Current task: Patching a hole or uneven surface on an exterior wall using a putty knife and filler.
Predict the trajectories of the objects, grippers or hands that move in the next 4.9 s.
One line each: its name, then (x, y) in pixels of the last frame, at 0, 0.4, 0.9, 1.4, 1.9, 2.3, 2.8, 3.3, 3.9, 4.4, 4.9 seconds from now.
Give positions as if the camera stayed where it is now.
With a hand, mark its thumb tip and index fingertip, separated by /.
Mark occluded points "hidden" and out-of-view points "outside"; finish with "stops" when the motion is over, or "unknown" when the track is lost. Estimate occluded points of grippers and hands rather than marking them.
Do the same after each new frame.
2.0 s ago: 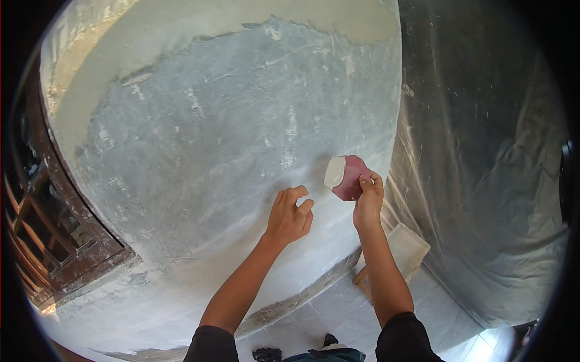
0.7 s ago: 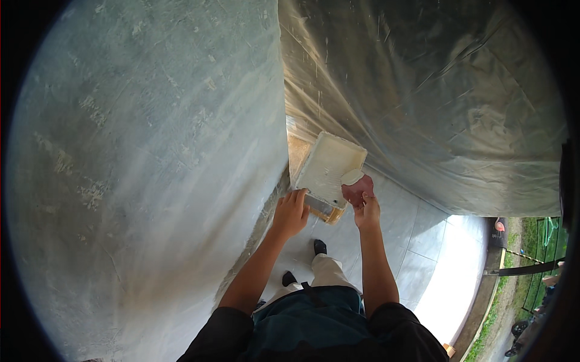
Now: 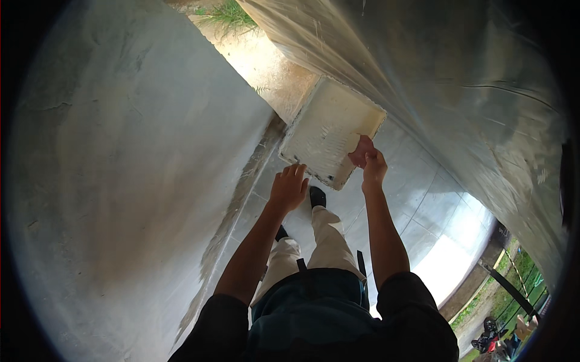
pink plastic putty scraper: (360, 150) (356, 123) (346, 118) (344, 115) (345, 124) (336, 138) (321, 162) (320, 165) (321, 171) (322, 172) (307, 178)
left hand: (307, 180)/(304, 167) (309, 180)/(306, 170) (310, 188)/(307, 181) (306, 193)/(303, 187) (306, 195)/(302, 191) (302, 200)/(299, 195) (297, 206)/(293, 202) (293, 212)/(289, 208) (290, 216)/(286, 212) (286, 209)/(281, 199) (259, 217)/(252, 204)
right hand: (367, 153)/(368, 148) (361, 127)/(361, 122) (353, 120)/(351, 116) (351, 115)/(347, 109) (348, 118)/(347, 111) (340, 133)/(339, 124) (324, 157)/(324, 148) (323, 156)/(322, 147) (325, 162)/(322, 153) (327, 164)/(326, 155) (313, 172)/(310, 165)

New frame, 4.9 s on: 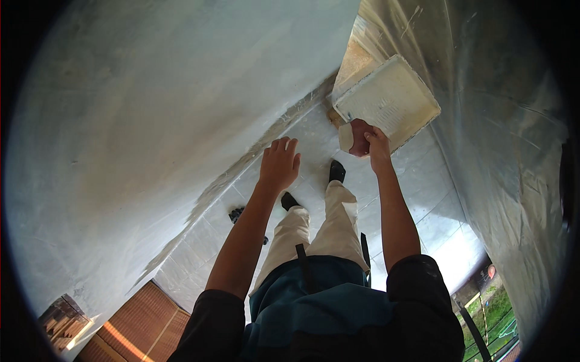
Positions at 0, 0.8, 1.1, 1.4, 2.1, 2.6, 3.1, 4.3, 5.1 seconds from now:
pink plastic putty scraper: (356, 138) (295, 70) (191, 22) hidden hidden hidden hidden hidden hidden
left hand: (298, 157)/(295, 142) (217, 133)/(209, 114) (140, 140)/(121, 122) (66, 179)/(44, 171) unknown
right hand: (365, 133)/(362, 127) (317, 71)/(306, 58) (224, 8)/outside unknown

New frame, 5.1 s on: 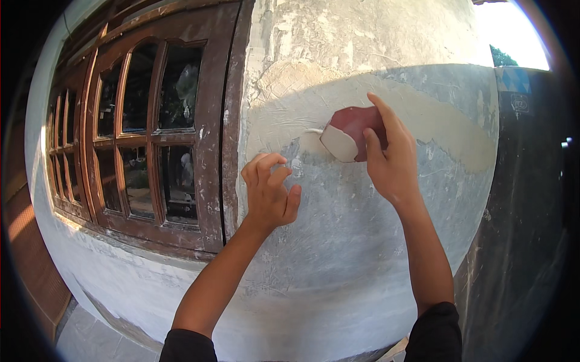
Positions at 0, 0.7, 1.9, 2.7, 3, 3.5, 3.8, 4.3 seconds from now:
pink plastic putty scraper: (353, 134) (338, 118) (353, 129) (355, 134) (375, 140) (370, 140) (330, 125) (347, 129)
right hand: (370, 133)/(368, 101) (352, 109)/(356, 86) (368, 126)/(379, 113) (370, 132)/(382, 119) (383, 137)/(394, 126) (384, 138)/(395, 127) (353, 125)/(364, 110) (370, 129)/(382, 118)

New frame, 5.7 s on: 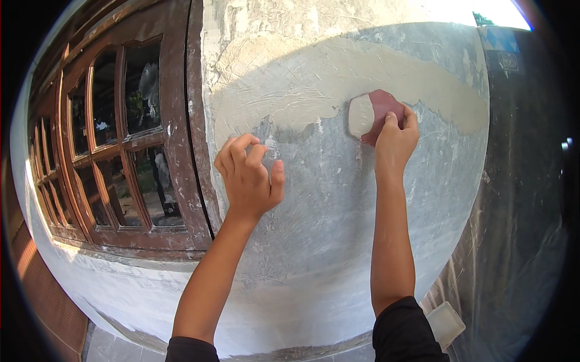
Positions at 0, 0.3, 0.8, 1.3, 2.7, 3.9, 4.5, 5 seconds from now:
pink plastic putty scraper: (374, 117) (298, 96) (320, 99) (360, 112) (311, 101) (302, 91) (323, 104) (319, 102)
right hand: (384, 111)/(389, 101) (319, 90)/(327, 77) (344, 94)/(352, 81) (375, 108)/(383, 100) (336, 91)/(342, 76) (324, 83)/(332, 71) (344, 97)/(353, 84) (344, 96)/(352, 83)

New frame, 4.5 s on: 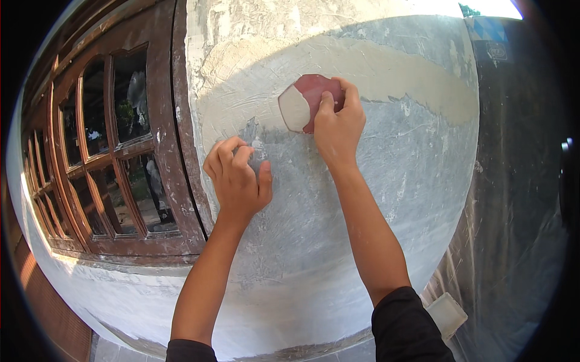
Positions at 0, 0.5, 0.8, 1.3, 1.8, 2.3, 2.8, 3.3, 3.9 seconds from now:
pink plastic putty scraper: (309, 103) (305, 101) (357, 108) (327, 110) (287, 104) (344, 101) (378, 113) (369, 116) (374, 122)
right hand: (330, 95)/(338, 82) (330, 94)/(337, 81) (371, 103)/(379, 95) (345, 105)/(352, 93) (309, 96)/(316, 84) (364, 95)/(370, 86) (391, 109)/(396, 101) (382, 110)/(388, 104) (386, 115)/(390, 107)

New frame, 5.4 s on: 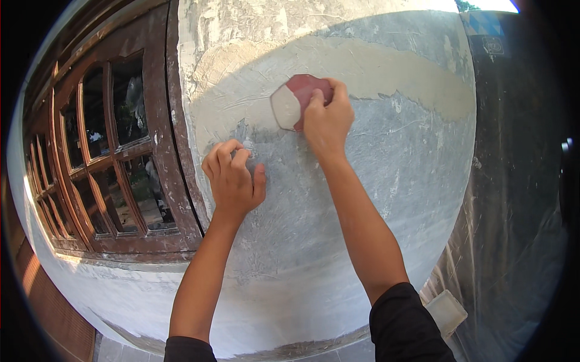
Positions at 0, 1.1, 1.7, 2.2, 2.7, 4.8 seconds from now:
pink plastic putty scraper: (300, 102) (264, 102) (271, 99) (311, 99) (373, 110) (378, 117)
right hand: (318, 93)/(325, 83) (289, 86)/(294, 74) (293, 86)/(301, 74) (335, 91)/(343, 82) (386, 102)/(391, 97) (392, 113)/(395, 109)

